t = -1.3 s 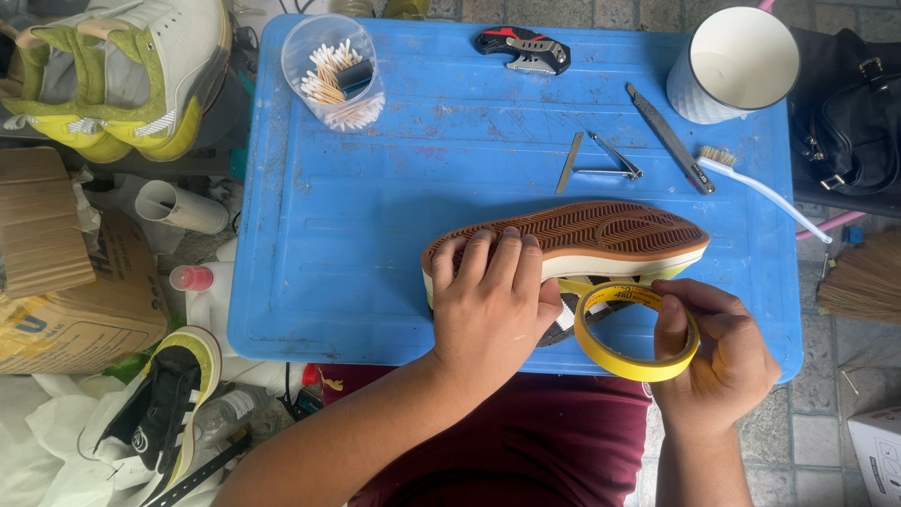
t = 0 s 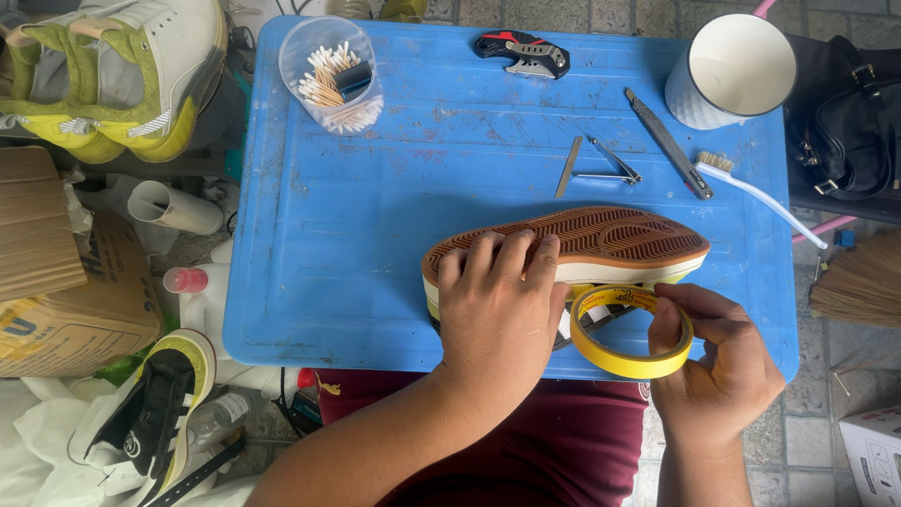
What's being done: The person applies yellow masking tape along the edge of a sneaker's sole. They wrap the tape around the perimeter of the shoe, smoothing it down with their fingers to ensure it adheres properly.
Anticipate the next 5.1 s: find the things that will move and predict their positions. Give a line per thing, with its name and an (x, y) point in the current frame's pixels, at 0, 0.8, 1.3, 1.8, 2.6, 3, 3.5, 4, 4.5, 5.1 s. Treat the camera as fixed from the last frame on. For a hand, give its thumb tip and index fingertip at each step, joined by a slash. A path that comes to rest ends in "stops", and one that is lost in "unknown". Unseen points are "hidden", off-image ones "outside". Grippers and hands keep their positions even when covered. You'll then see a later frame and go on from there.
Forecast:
sneaker with brown sole: (566, 265) (565, 262) (559, 267) (556, 258) stops
yellow masking tape roll: (631, 331) (626, 328) (619, 341) (618, 338) (671, 328) (671, 327) (671, 316) stops
left hand: (565, 288)/(547, 240) (540, 282)/(545, 245) (530, 328)/(556, 291) (538, 321)/(562, 275) (526, 323)/(558, 275) (541, 325)/(567, 274) (534, 333)/(566, 271) (552, 320)/(564, 272) (556, 318)/(568, 272) (595, 267)/(597, 225)
right hand: (657, 297)/(684, 328) (645, 299)/(689, 318) (630, 300)/(650, 287) (629, 303)/(650, 303) (690, 285)/(709, 293) (686, 274)/(678, 276) (690, 269)/(683, 270) (689, 273)/(678, 272) (689, 276)/(679, 272) (675, 282)/(680, 272)

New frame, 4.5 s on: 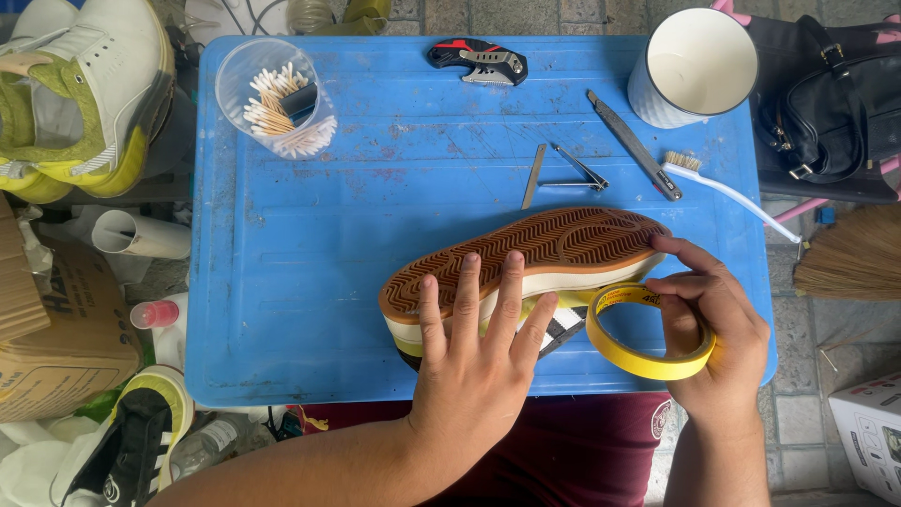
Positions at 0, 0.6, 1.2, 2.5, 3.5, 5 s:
yellow masking tape roll: (650, 331) (653, 334) (650, 333) (680, 319) (679, 322) (696, 315)
left hand: (534, 343)/(544, 294) (570, 292)/(568, 248) (569, 286)/(561, 249) (568, 289)/(560, 250) (608, 290)/(595, 236) (647, 304)/(642, 295)
right hand: (672, 290)/(661, 287) (658, 297)/(662, 287) (648, 299)/(668, 295) (684, 285)/(704, 300) (695, 293)/(712, 317) (648, 357)/(667, 320)

